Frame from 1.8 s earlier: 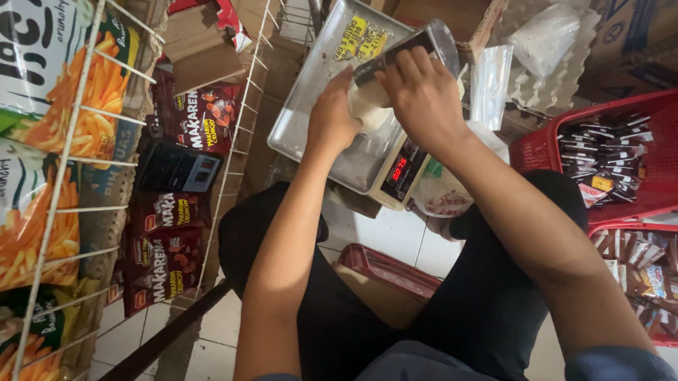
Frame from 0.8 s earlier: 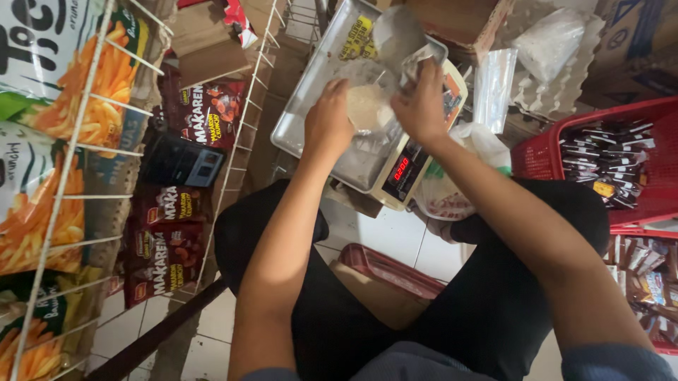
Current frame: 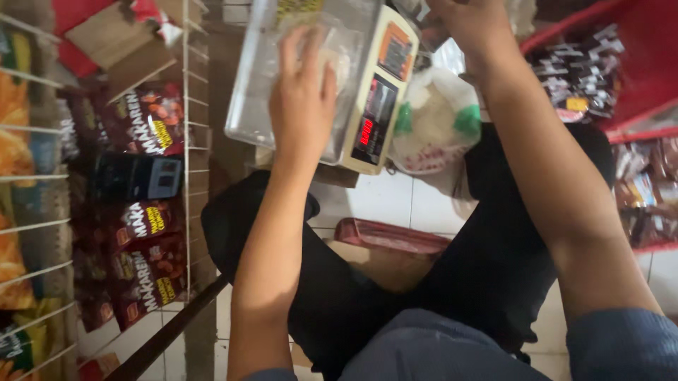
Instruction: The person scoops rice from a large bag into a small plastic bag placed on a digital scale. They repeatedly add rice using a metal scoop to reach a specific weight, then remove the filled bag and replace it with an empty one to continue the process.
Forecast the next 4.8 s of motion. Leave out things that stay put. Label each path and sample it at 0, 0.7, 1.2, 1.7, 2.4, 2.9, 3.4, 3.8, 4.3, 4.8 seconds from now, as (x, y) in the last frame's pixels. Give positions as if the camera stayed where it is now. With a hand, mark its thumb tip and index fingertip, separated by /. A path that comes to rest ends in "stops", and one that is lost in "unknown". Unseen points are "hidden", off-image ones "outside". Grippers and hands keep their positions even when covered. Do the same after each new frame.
metal scoop: (415, 11) (485, 140) (444, 115) (417, 113) (421, 114) (421, 117) (422, 120) (420, 119) (422, 118) (429, 118)
left hand: (330, 64)/(320, 26) (401, 157)/(409, 149) (403, 185)/(408, 158) (404, 182)/(430, 153) (400, 163)/(415, 147) (396, 158)/(412, 145) (384, 174)/(407, 146) (388, 153)/(411, 136) (388, 156)/(404, 136) (397, 156)/(414, 126)
right hand: outside (463, 144)/(465, 142) (447, 122)/(450, 120) (424, 116)/(426, 119) (427, 127)/(433, 117) (425, 130)/(432, 127) (421, 142)/(431, 125) (412, 131)/(416, 132) (433, 119)/(424, 130) (439, 126)/(429, 135)

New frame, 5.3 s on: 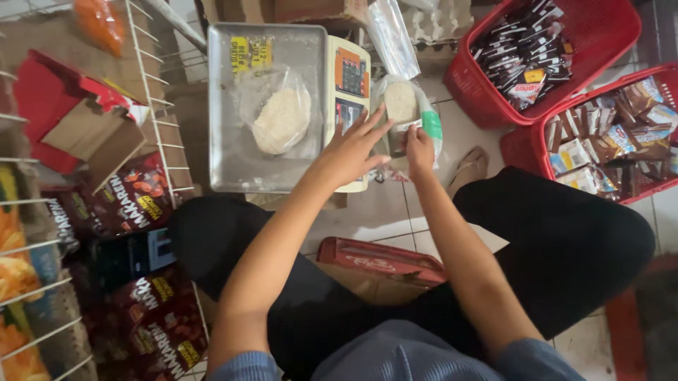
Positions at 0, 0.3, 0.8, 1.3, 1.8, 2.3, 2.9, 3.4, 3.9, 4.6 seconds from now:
metal scoop: (404, 114) (419, 91) (378, 45) (338, 54) (325, 65) (297, 66) (271, 81) (271, 79) (267, 79) (337, 77)
small clear bag of rice: (280, 115) (280, 115) (280, 115) (275, 110) (267, 112) (264, 110) (261, 121) (264, 121) (262, 121) (268, 103)
left hand: (386, 163)/(390, 121) (344, 109)/(344, 71) (210, 83)/(198, 60) (252, 111)/(248, 70) (231, 117)/(225, 72) (250, 133)/(230, 77) (242, 136)/(229, 75) (245, 136)/(226, 76) (240, 133)/(224, 74) (259, 88)/(239, 46)
right hand: (413, 125)/(404, 135) (435, 100)/(427, 113) (405, 41)/(405, 66) (362, 38)/(369, 62) (344, 45)/(358, 57) (306, 55)/(329, 62) (275, 74)/(301, 80) (268, 76)/(291, 82) (262, 83)/(284, 87) (358, 58)/(366, 79)

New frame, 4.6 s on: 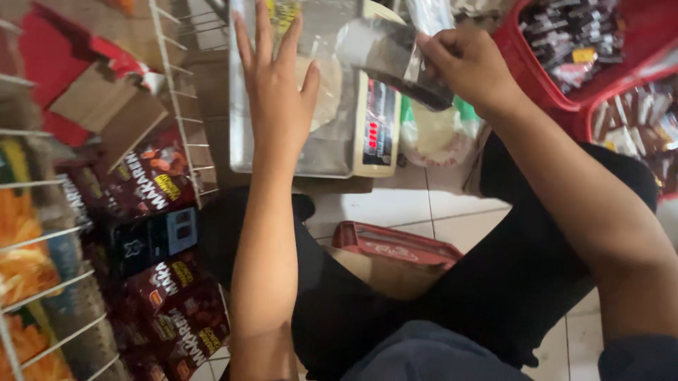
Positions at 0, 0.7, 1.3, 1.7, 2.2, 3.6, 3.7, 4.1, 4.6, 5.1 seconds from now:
metal scoop: (394, 59) (432, 128) (422, 108) (421, 96) (425, 105) (387, 53) (372, 59) (333, 57) (321, 62) (321, 58)
small clear bag of rice: (323, 90) (323, 90) (323, 90) (323, 90) (323, 90) (309, 95) (308, 97) (311, 103) (313, 108) (317, 106)
left hand: (313, 68)/(299, 19) (408, 130)/(429, 96) (404, 124)/(419, 85) (406, 124)/(420, 82) (403, 128)/(416, 83) (292, 90)/(223, 35) (286, 102)/(222, 34) (275, 103)/(273, 67) (271, 102)/(267, 56) (269, 100)/(269, 54)
right hand: (422, 39)/(425, 63) (436, 131)/(431, 139) (428, 108)/(426, 113) (426, 98)/(422, 104) (436, 115)/(420, 128) (410, 93)/(424, 57) (396, 95)/(411, 58) (347, 75)/(355, 42) (334, 81)/(339, 51) (332, 80)/(339, 53)

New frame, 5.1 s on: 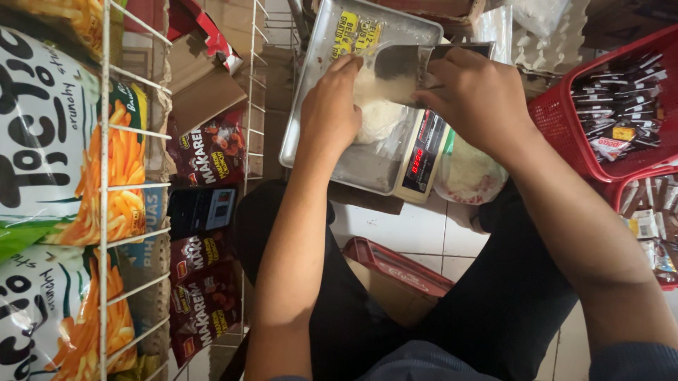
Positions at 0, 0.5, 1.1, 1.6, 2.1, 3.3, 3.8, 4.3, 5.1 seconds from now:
metal scoop: (413, 75) (411, 75) (436, 73) (503, 105) (492, 147) (534, 113) (627, 123) (602, 118) (619, 134)
large white and green rice bag: (471, 169) (471, 169) (471, 169) (471, 169) (471, 169) (471, 169) (471, 169) (471, 169) (491, 146)
small clear bag of rice: (377, 116) (377, 118) (375, 89) stops
left hand: (345, 102)/(358, 59) (349, 105)/(357, 58) (358, 98)/(359, 53) (470, 138)/(494, 95) (471, 134)/(488, 96) (478, 155)/(498, 128) (480, 159)/(497, 139) (485, 165)/(498, 150) (461, 181)/(465, 174)
right hand: (417, 98)/(432, 75) (419, 103)/(431, 81) (461, 91)/(483, 70) (522, 124)/(522, 125) (503, 159)/(501, 163) (556, 131)/(571, 127) (650, 143)/(662, 129) (628, 135)/(645, 122) (519, 175)/(510, 170)

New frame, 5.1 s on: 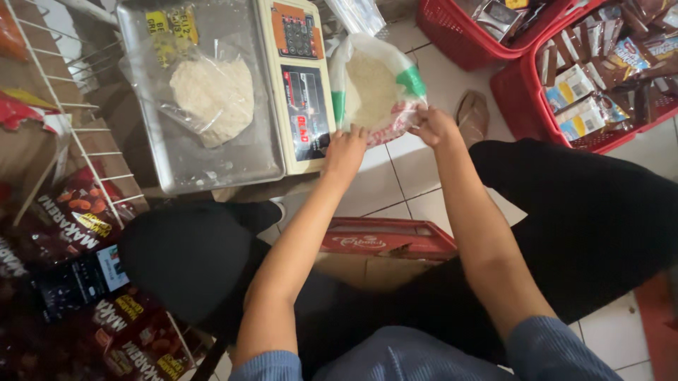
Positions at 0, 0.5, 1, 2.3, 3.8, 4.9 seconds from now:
empty clear plastic bag: (355, 16) (355, 16) (355, 16) (355, 16) (353, 36) (353, 47)
left hand: (358, 140)/(359, 131) (375, 140)/(377, 126) (387, 146)/(401, 126) (387, 50)/(398, 17) (358, 108)/(348, 87) (360, 75)/(357, 38)
right hand: (419, 105)/(411, 103) (417, 104)/(433, 100) (418, 78)/(423, 73) (414, 53)/(417, 41) (362, 45)/(346, 35) (373, 51)/(357, 41)

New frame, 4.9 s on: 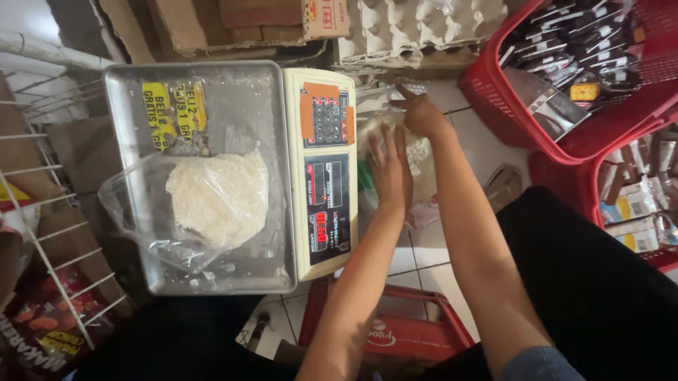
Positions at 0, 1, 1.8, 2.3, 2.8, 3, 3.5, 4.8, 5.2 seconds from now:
large white and green rice bag: (400, 169) (400, 169) (400, 169) (400, 169) (400, 169) (400, 169) (400, 169) (407, 160) (399, 154)
empty clear plastic bag: (383, 103) (392, 113) (419, 174) (407, 190) (422, 206) (425, 192) (401, 192) (474, 162) (442, 173)
left hand: (394, 160)/(397, 123) (393, 162)/(396, 122) (411, 208)/(406, 166) (376, 230)/(338, 183) (388, 252)/(374, 200) (346, 249)/(330, 191) (381, 238)/(361, 176) (416, 242)/(421, 216) (400, 240)/(414, 217)
right hand: (408, 119)/(391, 105) (425, 113)/(417, 97) (499, 171)/(494, 150) (441, 249)/(449, 204) (414, 271)/(465, 219) (456, 234)/(498, 195) (387, 259)/(428, 204) (495, 198)/(508, 173) (460, 209)/(468, 194)

